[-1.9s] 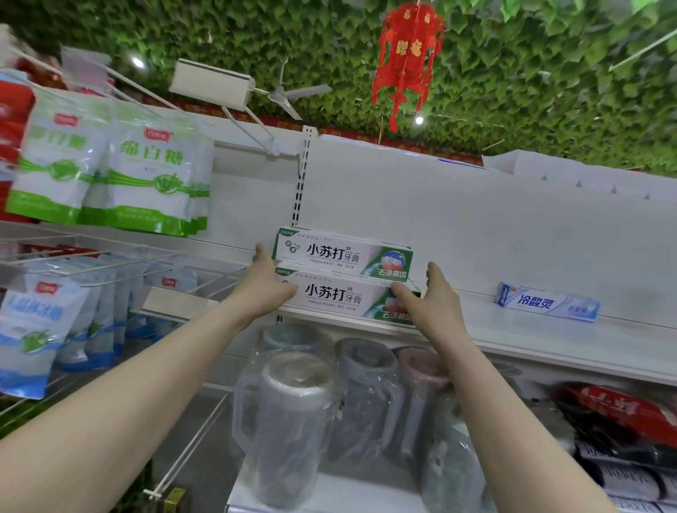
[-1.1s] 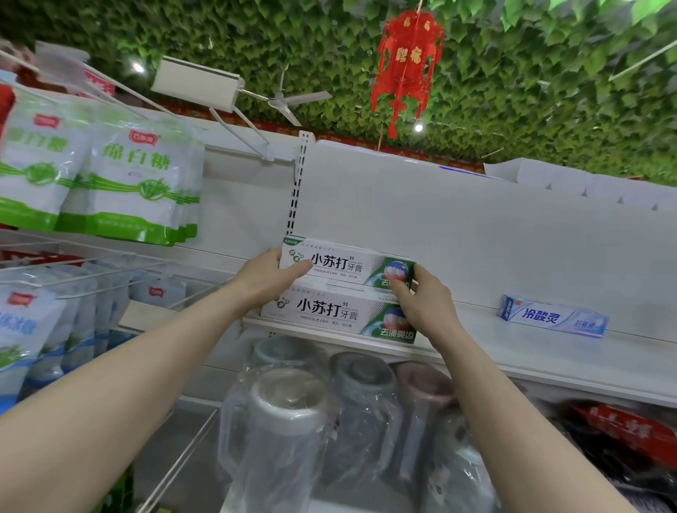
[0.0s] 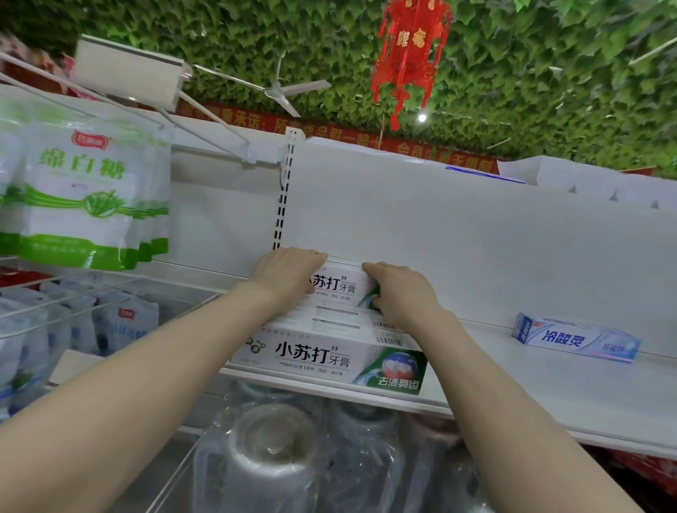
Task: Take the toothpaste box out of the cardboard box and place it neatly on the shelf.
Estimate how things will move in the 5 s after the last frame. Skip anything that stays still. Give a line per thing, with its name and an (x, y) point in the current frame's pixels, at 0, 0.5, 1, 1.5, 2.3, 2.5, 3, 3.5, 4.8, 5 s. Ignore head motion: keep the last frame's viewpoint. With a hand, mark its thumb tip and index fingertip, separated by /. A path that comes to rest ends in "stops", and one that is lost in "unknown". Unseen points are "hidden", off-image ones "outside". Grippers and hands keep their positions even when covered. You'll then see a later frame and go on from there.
left hand: (310, 281)/(319, 259) (302, 268)/(327, 249) (292, 283)/(307, 254) outside outside outside outside outside outside outside
right hand: (381, 294)/(368, 271) (378, 289)/(366, 270) (374, 309)/(364, 282) outside outside outside outside outside outside outside

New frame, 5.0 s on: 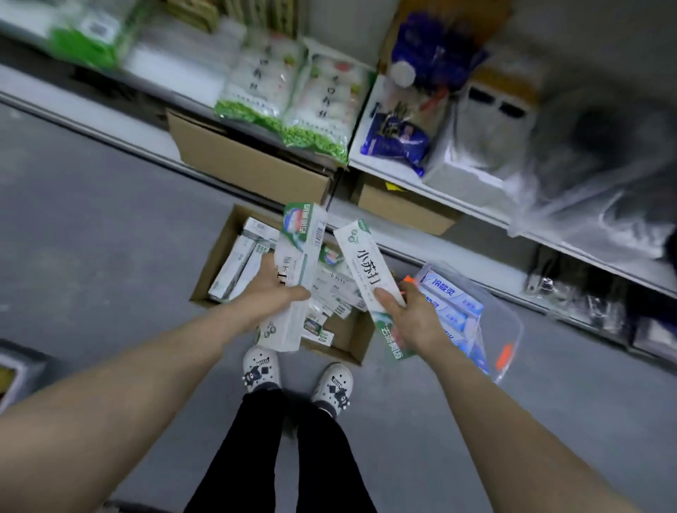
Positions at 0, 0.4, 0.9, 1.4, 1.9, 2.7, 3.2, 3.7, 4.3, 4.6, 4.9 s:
white and green toothpaste box: (373, 288) (544, 236) hidden hidden hidden hidden hidden hidden hidden hidden hidden
left hand: (310, 292)/(288, 263) (399, 197)/(344, 118) unknown
right hand: (377, 291)/(388, 289) (514, 240)/(529, 242) unknown

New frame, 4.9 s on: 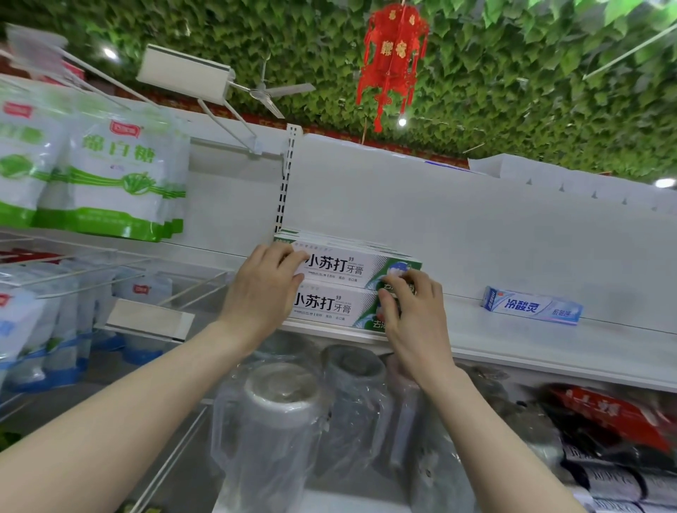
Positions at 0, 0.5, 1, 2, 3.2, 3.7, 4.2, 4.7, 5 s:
left hand: (296, 278)/(300, 257) (316, 276)/(302, 257) (315, 279)/(304, 255) outside outside outside outside outside outside
right hand: (387, 294)/(385, 282) (378, 283)/(378, 277) (377, 284)/(378, 278) outside outside outside outside outside outside

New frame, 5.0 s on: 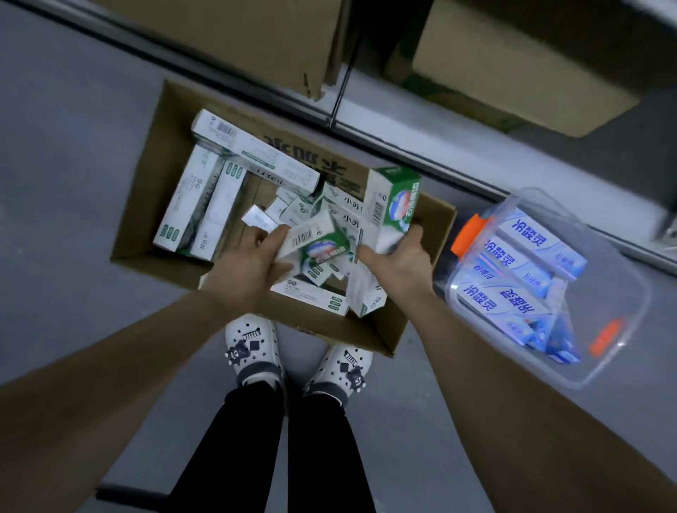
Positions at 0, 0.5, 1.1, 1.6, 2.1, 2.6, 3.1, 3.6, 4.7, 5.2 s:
white and green toothpaste box: (381, 238) (633, 343) hidden hidden hidden hidden hidden hidden hidden hidden
left hand: (289, 263)/(285, 225) (299, 165)/(295, 134) unknown
right hand: (360, 246)/(395, 235) (647, 203)/(568, 211) unknown

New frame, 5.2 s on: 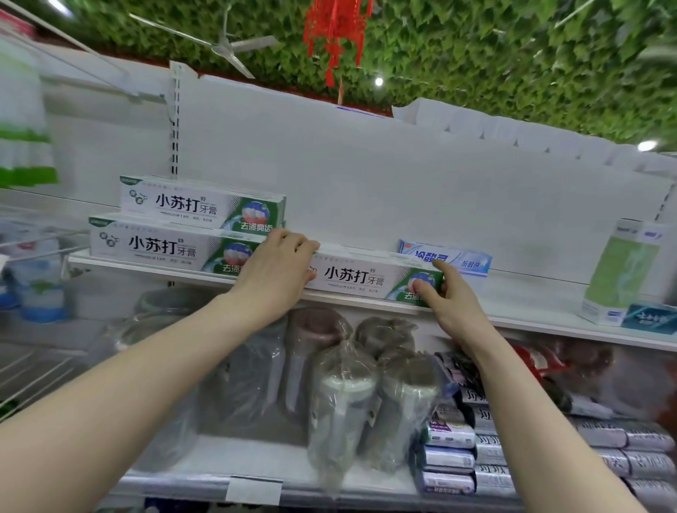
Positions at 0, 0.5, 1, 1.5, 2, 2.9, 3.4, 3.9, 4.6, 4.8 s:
white and green toothpaste box: (360, 252) (363, 254) (361, 253) (355, 243) (351, 229) (353, 226) hidden hidden hidden hidden
white and green toothpaste box: (368, 277) (358, 275) (359, 273) (351, 261) (347, 250) (349, 245) (341, 251) stops
left hand: (315, 266)/(316, 234) (281, 273)/(312, 222) (305, 300)/(317, 276) (331, 269)/(320, 263) (334, 249)/(321, 255) (346, 250)/(334, 246) (279, 315)/(294, 298) outside/(139, 499) outside outside
right hand: (412, 279)/(431, 257) (410, 279)/(430, 259) (384, 306)/(387, 289) (373, 278)/(369, 277) (360, 256)/(359, 266) (355, 255)/(360, 250) (323, 314)/(331, 295) outside/(203, 480) outside outside

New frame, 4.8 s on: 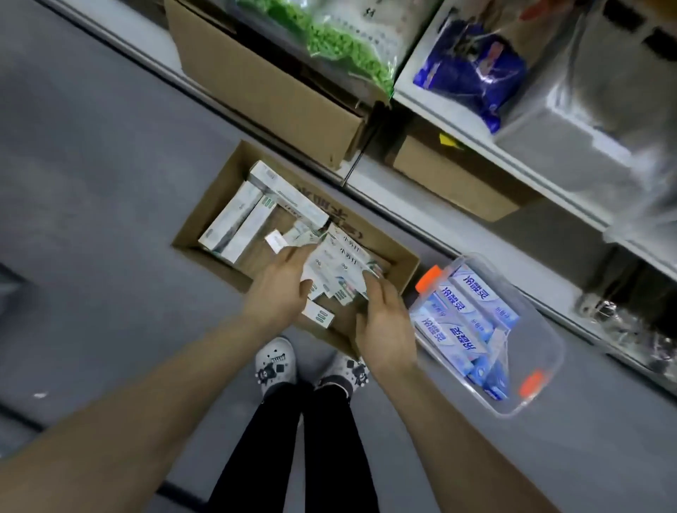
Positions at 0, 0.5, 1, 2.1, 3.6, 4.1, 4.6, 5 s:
white and green toothpaste box: (344, 261) (344, 261) (341, 257) (340, 281) hidden hidden hidden hidden
white and green toothpaste box: (328, 277) (328, 277) (323, 267) (311, 281) hidden hidden hidden hidden
left hand: (307, 279)/(314, 240) (317, 276)/(308, 254) (321, 258)/(312, 262) (322, 286)/(311, 277) unknown
right hand: (366, 325)/(367, 278) (352, 284)/(366, 255) (347, 282)/(362, 262) (326, 290)/(336, 281) unknown

